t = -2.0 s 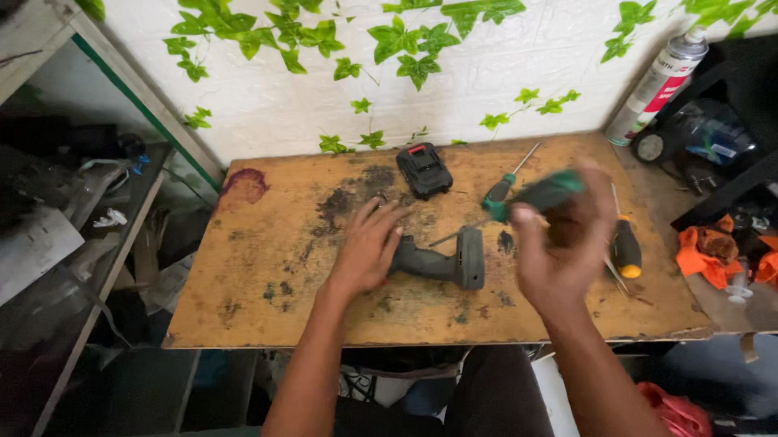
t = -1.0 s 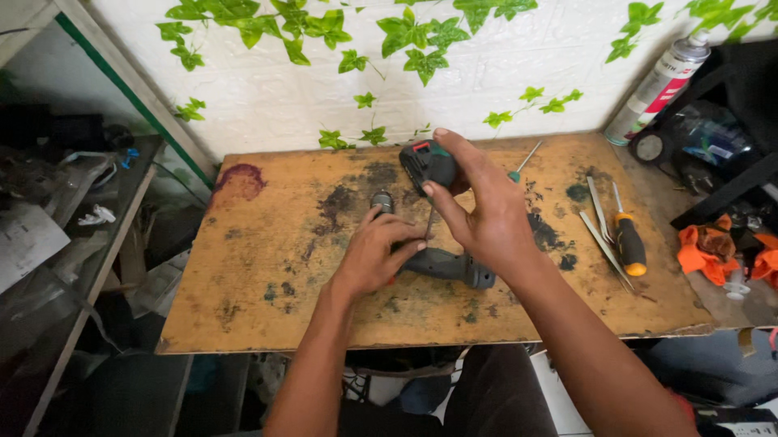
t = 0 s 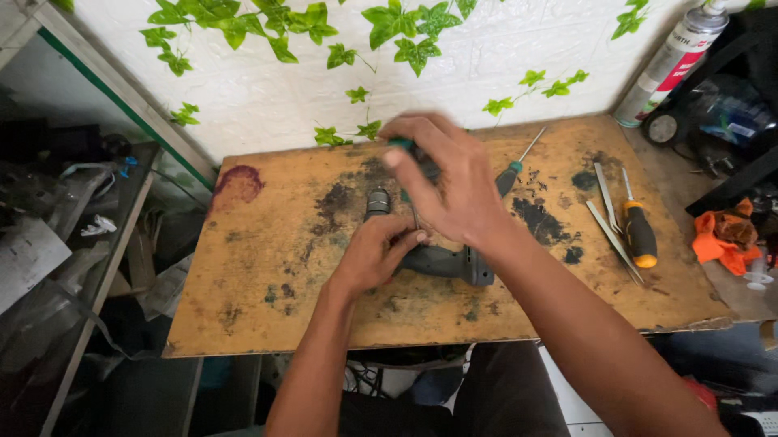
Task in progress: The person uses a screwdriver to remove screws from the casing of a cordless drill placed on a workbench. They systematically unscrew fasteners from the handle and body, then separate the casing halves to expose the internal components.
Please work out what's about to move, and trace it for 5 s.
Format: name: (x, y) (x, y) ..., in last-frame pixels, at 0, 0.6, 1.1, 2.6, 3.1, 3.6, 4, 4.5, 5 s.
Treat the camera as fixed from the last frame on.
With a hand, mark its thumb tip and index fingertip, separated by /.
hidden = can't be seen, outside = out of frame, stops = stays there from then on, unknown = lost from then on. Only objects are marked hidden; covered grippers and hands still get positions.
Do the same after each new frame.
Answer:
large green and black screwdriver: (413, 164) (414, 177) (416, 175) (411, 192) (400, 177) (406, 180) (393, 150) (396, 164) (399, 180)
dark gray cordless drill: (423, 259) (421, 259) (422, 254) (412, 266) (412, 263) (416, 264) (450, 263) (459, 263) (430, 267)
left hand: (425, 235)/(419, 242) (422, 231)/(408, 246) (423, 232)/(416, 238) (422, 233)/(410, 245) (415, 237)/(418, 232) (415, 238)/(422, 233) (420, 235)/(414, 244) (433, 235)/(426, 236) (425, 236)/(410, 254)
right hand: (391, 151)/(380, 135) (431, 148)/(419, 161) (421, 86)/(393, 150) (358, 156)/(438, 167) (379, 149)/(399, 125) (374, 147)/(428, 136) (367, 160)/(399, 123) (394, 153)/(403, 132) (389, 150)/(368, 140)

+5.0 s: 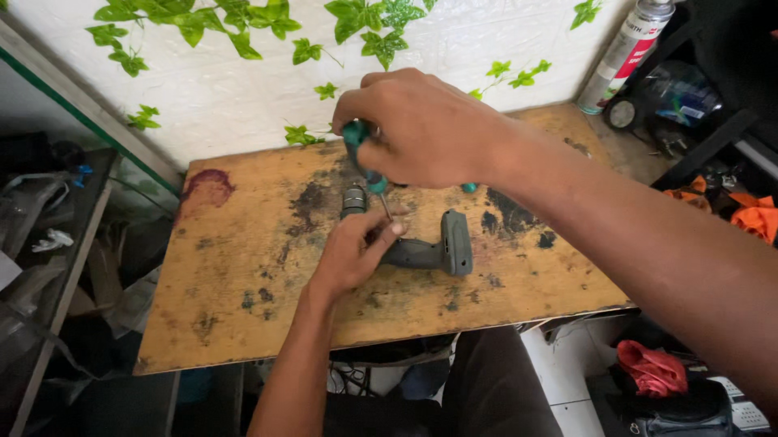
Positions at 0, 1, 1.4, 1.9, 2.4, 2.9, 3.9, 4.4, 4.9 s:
large green and black screwdriver: (370, 170) (398, 141) (422, 162) (409, 185) (376, 204) (372, 191) (366, 200) (387, 201) (382, 195)
dark gray cordless drill: (404, 252) (405, 249) (397, 251) (388, 249) (381, 251) (380, 247) (449, 238) (449, 238) (402, 258)
left hand: (401, 227)/(387, 246) (401, 243)/(401, 230) (398, 223)/(392, 227) (399, 217)/(400, 217) (386, 238)/(379, 222) (393, 233)/(389, 233) (492, 182)/(495, 175) (417, 168)/(455, 166) (410, 242)/(411, 247)
right hand: (357, 139)/(336, 131) (411, 126)/(380, 96) (440, 149)/(404, 115) (427, 162)/(390, 146) (357, 208)/(376, 175) (354, 192)/(362, 168) (383, 160)/(337, 202) (401, 153)/(371, 192) (368, 108)/(336, 175)

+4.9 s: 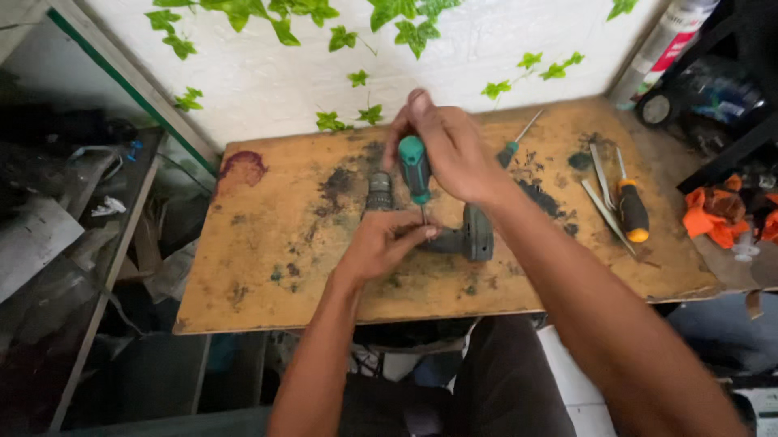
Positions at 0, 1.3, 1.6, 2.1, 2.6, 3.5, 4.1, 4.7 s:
large green and black screwdriver: (417, 178) (412, 169) (411, 183) (386, 175) (407, 168) (648, 145) (644, 178) (624, 124)
dark gray cordless drill: (433, 240) (424, 246) (424, 247) (429, 242) (428, 239) (410, 228) (407, 233) (427, 240)
left hand: (438, 229)/(438, 234) (428, 231)/(435, 230) (428, 235)/(440, 222) (429, 230)/(422, 231) (438, 247)/(424, 224) (479, 199)/(475, 196) (526, 186)/(524, 185) (464, 262)/(450, 234)
right hand: (410, 94)/(374, 158) (415, 204)/(379, 143) (429, 159)/(418, 178) (422, 165)/(406, 166) (413, 194)/(418, 193) (596, 172)/(613, 142) (600, 187)/(620, 175) (576, 134)/(645, 91)

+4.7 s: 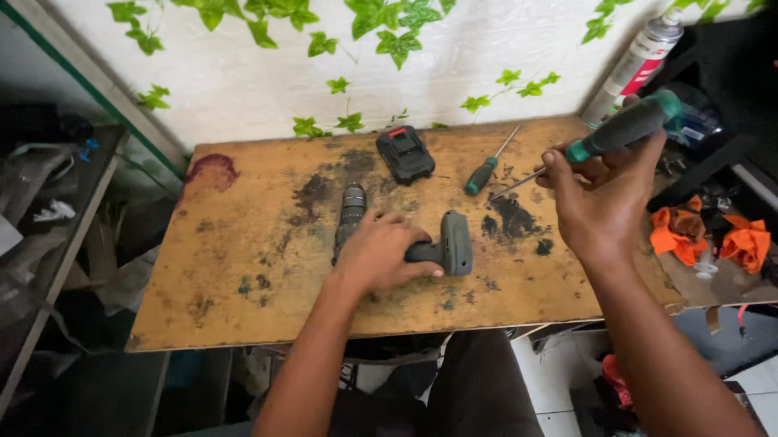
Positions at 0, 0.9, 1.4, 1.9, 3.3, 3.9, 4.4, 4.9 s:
large green and black screwdriver: (598, 142) (637, 144) (672, 158) (571, 152) (428, 181) (422, 181) (430, 186) (430, 193)
dark gray cordless drill: (404, 250) (383, 245) (383, 245) (409, 253) (400, 256) stops
left hand: (441, 274)/(427, 245) (515, 200)/(505, 201) (507, 196)/(498, 193) (450, 278)/(421, 252) (428, 241)/(439, 235) (435, 239)/(415, 252) (434, 236)/(432, 248) (439, 240)/(422, 255)
right hand: (553, 150)/(618, 111) (595, 151)/(653, 132) (627, 163)/(689, 140) (553, 149)/(560, 123) (383, 187)/(430, 138) (403, 117)/(425, 151) (462, 166)/(427, 176) (431, 74)/(438, 171)

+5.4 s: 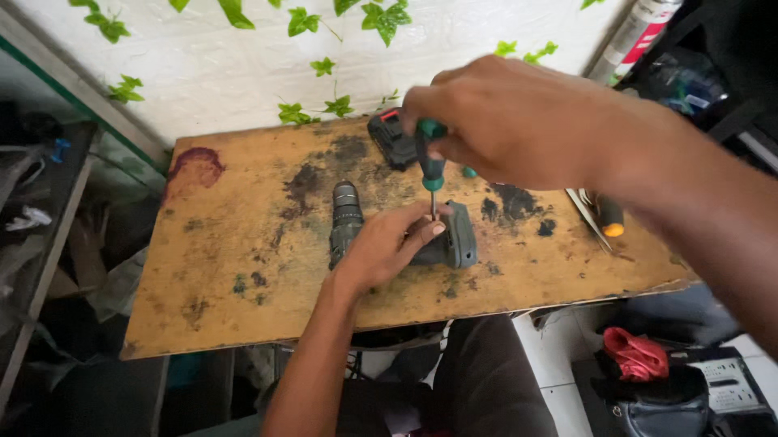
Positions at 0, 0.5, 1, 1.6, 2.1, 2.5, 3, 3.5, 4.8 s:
large green and black screwdriver: (432, 165) (433, 170) (436, 164) (434, 167) (440, 161) (442, 175) (438, 161) (435, 163) (419, 149)
left hand: (439, 226)/(451, 213) (436, 227)/(446, 224) (437, 224)/(443, 227) (438, 226)/(445, 228) (435, 225)/(446, 221) (440, 226)/(430, 240) (438, 224)/(434, 232) (442, 224)/(415, 237) (438, 220)/(441, 227)
right hand: (431, 153)/(417, 134) (413, 150)/(427, 131) (420, 139)/(453, 128) (454, 144)/(415, 159) (462, 138)/(435, 158) (436, 47)/(420, 128) (401, 115)/(462, 117) (395, 139)/(422, 113) (435, 99)/(389, 114)

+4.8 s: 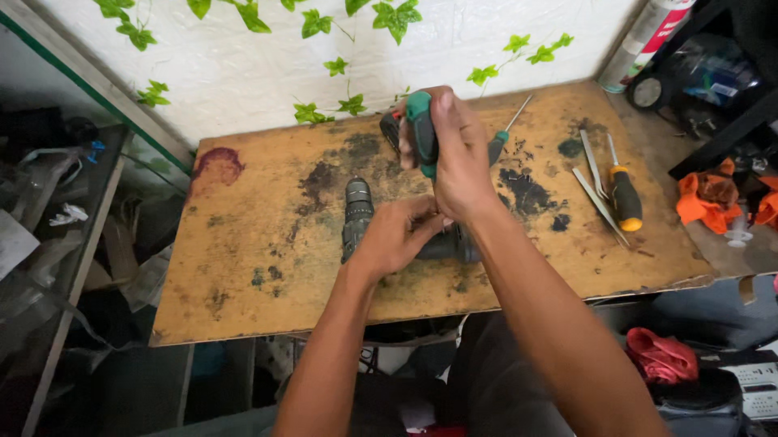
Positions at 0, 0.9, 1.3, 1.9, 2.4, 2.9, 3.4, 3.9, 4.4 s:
large green and black screwdriver: (425, 146) (440, 143) (445, 151) (451, 161) (432, 165) (431, 158) (439, 157) (429, 157) (420, 153)
left hand: (448, 217)/(451, 223) (450, 215)/(441, 233) (450, 217)/(452, 225) (447, 219)/(457, 220) (445, 221)/(440, 236) (446, 221)/(446, 229) (444, 217)/(441, 231) (441, 219)/(448, 221) (441, 222)/(449, 210)
right hand: (439, 97)/(396, 112) (466, 78)/(427, 86) (459, 54)/(426, 106) (481, 154)/(433, 159) (448, 160)/(417, 144) (418, 175)/(406, 109) (410, 121)/(464, 109) (422, 129)/(401, 104) (420, 128)/(396, 104)

